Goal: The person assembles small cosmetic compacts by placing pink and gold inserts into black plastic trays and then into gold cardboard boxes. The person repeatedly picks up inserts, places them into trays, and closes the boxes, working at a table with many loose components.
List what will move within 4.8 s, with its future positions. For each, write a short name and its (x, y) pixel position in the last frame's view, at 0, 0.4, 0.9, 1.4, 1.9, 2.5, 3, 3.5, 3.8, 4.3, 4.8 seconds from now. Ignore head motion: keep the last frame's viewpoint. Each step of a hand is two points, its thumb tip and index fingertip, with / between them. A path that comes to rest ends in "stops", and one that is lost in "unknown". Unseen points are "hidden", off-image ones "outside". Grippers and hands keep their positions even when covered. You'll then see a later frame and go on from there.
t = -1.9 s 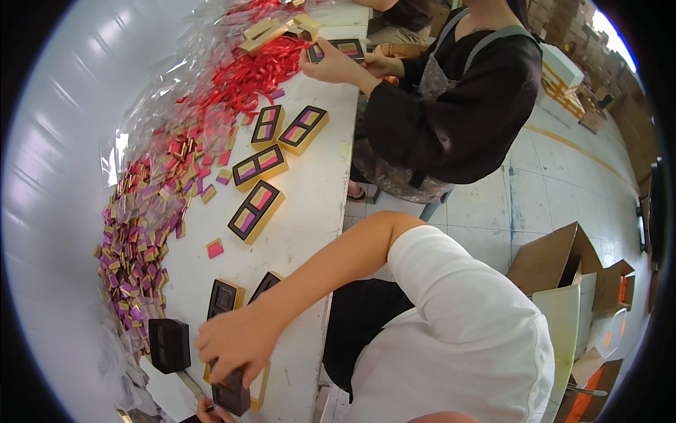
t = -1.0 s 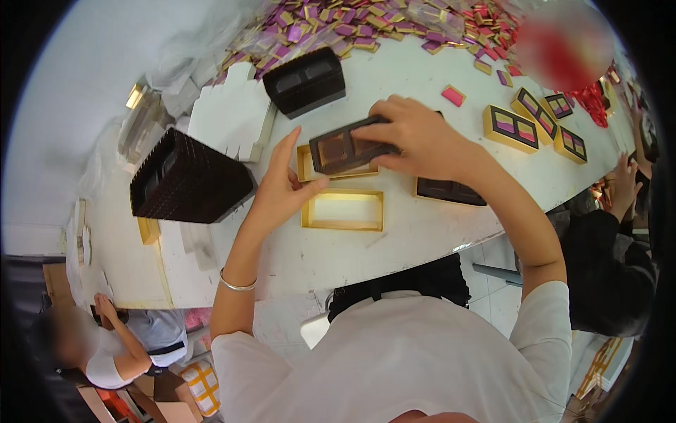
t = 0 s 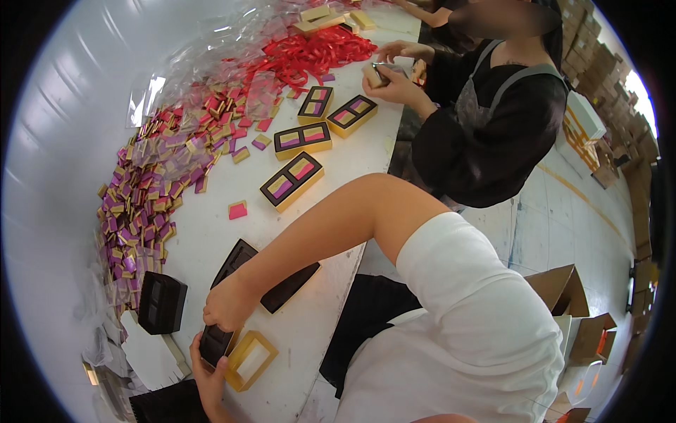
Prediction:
gold cardboard box: (250, 361) (250, 361) (257, 355) (266, 351) (263, 348) (275, 348) (275, 352) (267, 346) stops
black plastic tray: hidden hidden (157, 302) (241, 338) (252, 354) (267, 351) (270, 352) (266, 347) stops
purple and gold insert: hidden hidden hidden hidden hidden hidden hidden hidden hidden (204, 254) (228, 286)
left hand: (226, 354)/(200, 332) (226, 356)/(200, 334) (281, 380)/(242, 364) (277, 368)/(234, 356) (276, 369)/(234, 347) (282, 371)/(248, 348) (287, 375)/(250, 352) (248, 350)/(204, 330) (247, 292)/(215, 268) (250, 296)/(217, 268) (248, 293)/(222, 271)
right hand: (237, 319)/(230, 312) (244, 348)/(233, 318) (171, 296)/(169, 292) (216, 332)/(226, 319) (263, 351)/(237, 343) (299, 336)/(261, 347) (319, 346)/(288, 332) (181, 234)/(174, 227) (180, 224)/(178, 220) (208, 241)/(206, 243) (245, 279)/(243, 275)

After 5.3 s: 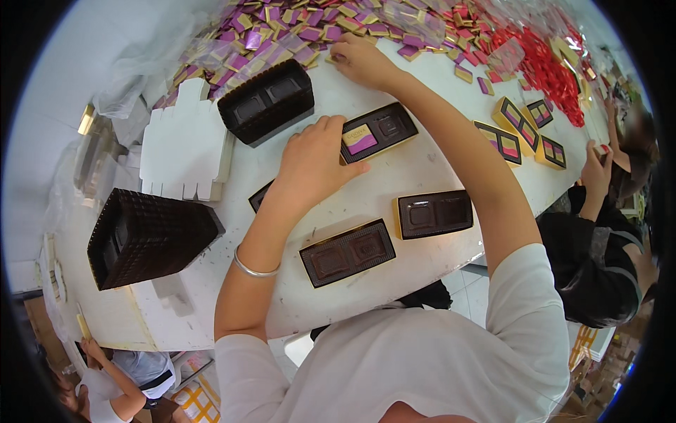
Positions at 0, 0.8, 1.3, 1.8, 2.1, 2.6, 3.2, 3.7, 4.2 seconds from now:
gold cardboard box: (261, 197) (261, 197) (261, 197) (261, 197) (261, 197) (261, 197) (261, 197) (304, 188) (306, 188)
black plastic tray: (261, 197) (261, 197) (261, 197) (261, 197) (261, 197) (261, 197) (261, 197) (303, 183) (305, 185)
gold box with black tray: (434, 214) (434, 206) (433, 200) (436, 203) (436, 202) (431, 194) stops
purple and gold insert: (336, 58) (429, 227) (415, 223) (414, 217) (415, 218) (421, 199) stops
purple and gold insert: hidden hidden hidden hidden hidden (405, 48) (376, 160) (310, 203) (285, 203)
left hand: (361, 168)/(339, 124) (403, 234)/(411, 192) (410, 233)/(407, 199) (406, 234)/(406, 200) (405, 238)/(410, 192) (363, 277)/(351, 211) (313, 245)/(268, 195) (303, 220)/(273, 163) (309, 218)/(275, 161)
right hand: (334, 68)/(332, 55) (428, 248)/(431, 222) (412, 236)/(423, 220) (420, 222)/(412, 204) (422, 220)/(417, 207) (398, 56)/(403, 50) (391, 139)/(372, 136) (307, 187)/(291, 185) (300, 205)/(296, 203)

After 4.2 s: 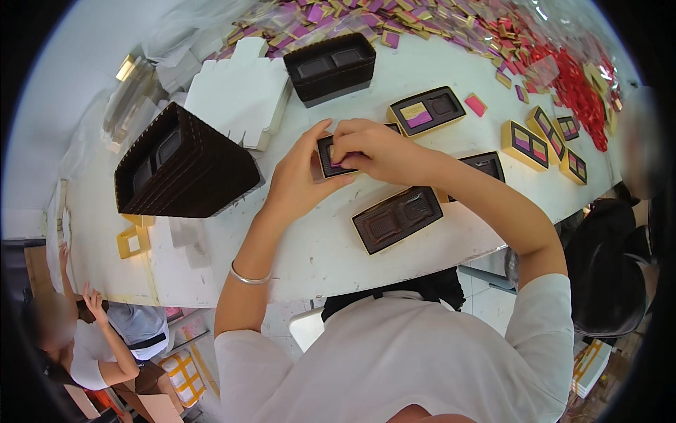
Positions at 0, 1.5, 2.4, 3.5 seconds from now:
gold cardboard box: (351, 155) (371, 148) stops
black plastic tray: (351, 151) (370, 145) stops
purple and gold insert: hidden (405, 203) (374, 224) (378, 226)
pink and gold insert: (475, 104) (475, 104) (475, 104) (456, 120)
left hand: (352, 182)/(328, 122) (385, 258)/(372, 182) (371, 250)/(357, 200) (466, 138)/(460, 105)
right hand: (347, 166)/(344, 163) (411, 190)/(396, 184) (377, 233)/(378, 232) (473, 117)/(464, 102)

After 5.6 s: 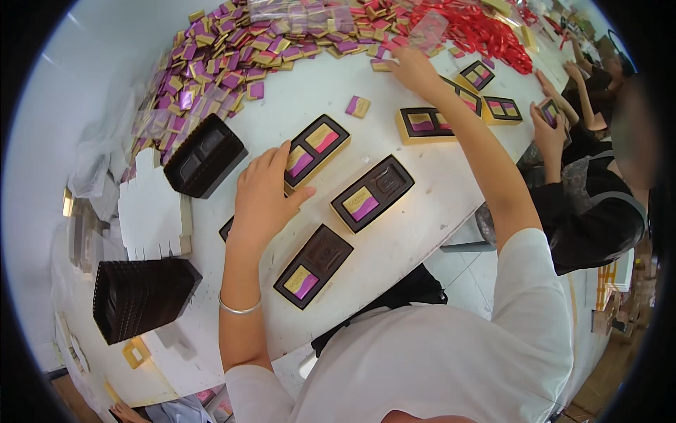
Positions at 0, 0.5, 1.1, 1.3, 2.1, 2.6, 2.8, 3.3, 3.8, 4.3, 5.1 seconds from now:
gold cardboard box: (229, 229) (229, 229) (229, 229) (229, 229) (229, 229) (229, 229) (229, 229) (256, 223) (258, 224) (262, 225) (259, 215)
black plastic tray: (229, 229) (229, 229) (229, 229) (229, 229) (229, 229) (229, 229) (236, 226) (253, 218) (256, 222) (261, 223) (257, 212)
pink and gold insert: hidden (413, 46) (398, 180) (388, 181) stops
pink and gold insert: hidden hidden hidden hidden (392, 46) (353, 91) (316, 172) (265, 204) (264, 214) (272, 202) (272, 202)
pink and gold insert: hidden hidden hidden hidden hidden hidden hidden hidden hidden (378, 39) (318, 266)
left hand: (306, 191)/(283, 146) (303, 189)/(281, 147) (374, 231)/(357, 182) (364, 230)/(355, 184) (361, 216)/(347, 170) (320, 178)/(307, 137) (305, 174)/(290, 132) (254, 232)/(229, 192) (265, 239)/(241, 202) (267, 244)/(245, 213) (313, 260)/(276, 206)
right hand: (381, 70)/(389, 63) (415, 52)/(407, 43) (413, 177)/(394, 168) (401, 192)/(386, 181) (398, 49)/(395, 45) (372, 88)/(355, 82) (335, 167)/(314, 152) (280, 204)/(279, 198) (272, 211)/(270, 211) (371, 45)/(374, 37) (325, 278)/(329, 260)

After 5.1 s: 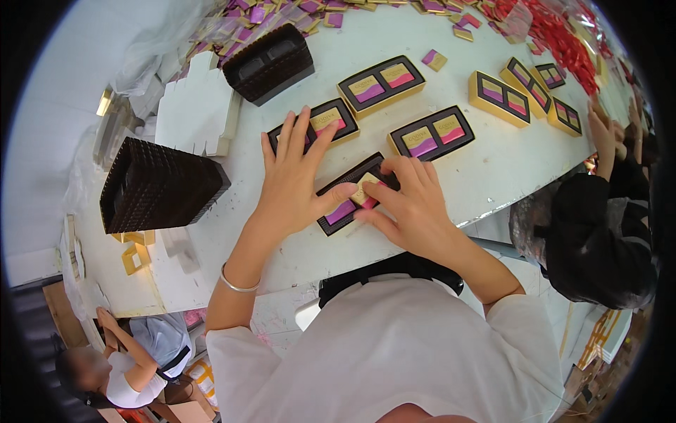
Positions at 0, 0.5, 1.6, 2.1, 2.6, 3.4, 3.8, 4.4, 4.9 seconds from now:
gold cardboard box: (314, 130) (317, 132) (317, 121) (415, 78) (464, 72) stops
black plastic tray: (313, 127) (316, 129) (318, 121) (415, 78) (464, 69) stops
gold cardboard box: (354, 195) (350, 194) (355, 186) (443, 145) (488, 124) stops
black plastic tray: (354, 195) (351, 194) (355, 185) (444, 142) (490, 121) stops
gold box with black tray: (431, 135) (431, 135) (431, 135) (501, 106) (517, 96) (527, 102) stops
gold box with filled tray: (500, 98) (500, 98) (500, 98) (537, 90) (534, 77) stops
pink and gold insert: (367, 191) (381, 180) (504, 127) stops
gold cardboard box: hidden hidden hidden hidden (106, 259) (119, 229) (111, 236) (260, 177) (322, 143)
gold cardboard box: hidden hidden hidden hidden (127, 254) (144, 214) (136, 237) (329, 210) (412, 129)
gold cardboard box: hidden hidden hidden hidden (126, 285) (143, 242) (138, 258) (298, 258) (363, 183)
left hand: (358, 191)/(336, 125) (346, 177)/(335, 129) (372, 174)/(358, 112) (458, 135)/(453, 83) (386, 78)/(381, 62) (134, 214)/(116, 214) (122, 238)/(124, 243) (285, 197)/(277, 199) (350, 162)/(329, 126)
right hand: (365, 213)/(376, 194) (359, 195)/(359, 188) (410, 53)/(422, 37) (498, 111)/(503, 83) (544, 88)/(547, 81) (404, 123)/(395, 111) (408, 138)/(398, 132) (340, 308)/(329, 271) (391, 200)/(397, 177)

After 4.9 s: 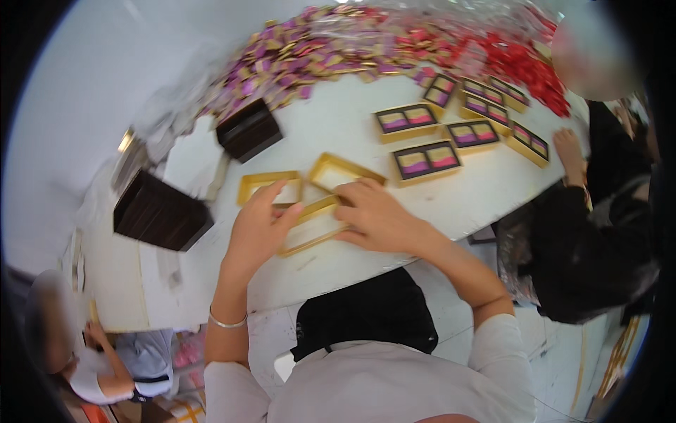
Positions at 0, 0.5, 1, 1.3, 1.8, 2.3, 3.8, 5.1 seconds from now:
gold cardboard box: (269, 188) (217, 204) stops
gold cardboard box: (346, 176) (339, 176) (318, 187) (323, 183) (307, 189) (319, 189) (312, 177) (312, 177)
gold cardboard box: (312, 225) (321, 230) (321, 230) (321, 230) (321, 230) (321, 230) (321, 230) (340, 246)
black plastic tray: hidden (239, 125) (232, 102) (325, 146) (305, 156) (319, 176) (311, 171) (311, 171)
black plastic tray: hidden hidden hidden hidden hidden hidden (252, 124) (334, 244)
left hand: (299, 207)/(286, 180) (323, 201)/(323, 158) (296, 216)/(295, 176) (299, 208)/(296, 167) (305, 178)/(289, 132) (304, 205)/(309, 157) (294, 238)/(279, 190) (312, 275)/(306, 228)
right hand: (339, 241)/(342, 220) (282, 122)/(270, 114) (259, 100)/(265, 94) (331, 114)/(338, 117) (329, 132)/(328, 125) (350, 184)/(328, 157) (286, 115)/(279, 112) (388, 241)/(361, 227)

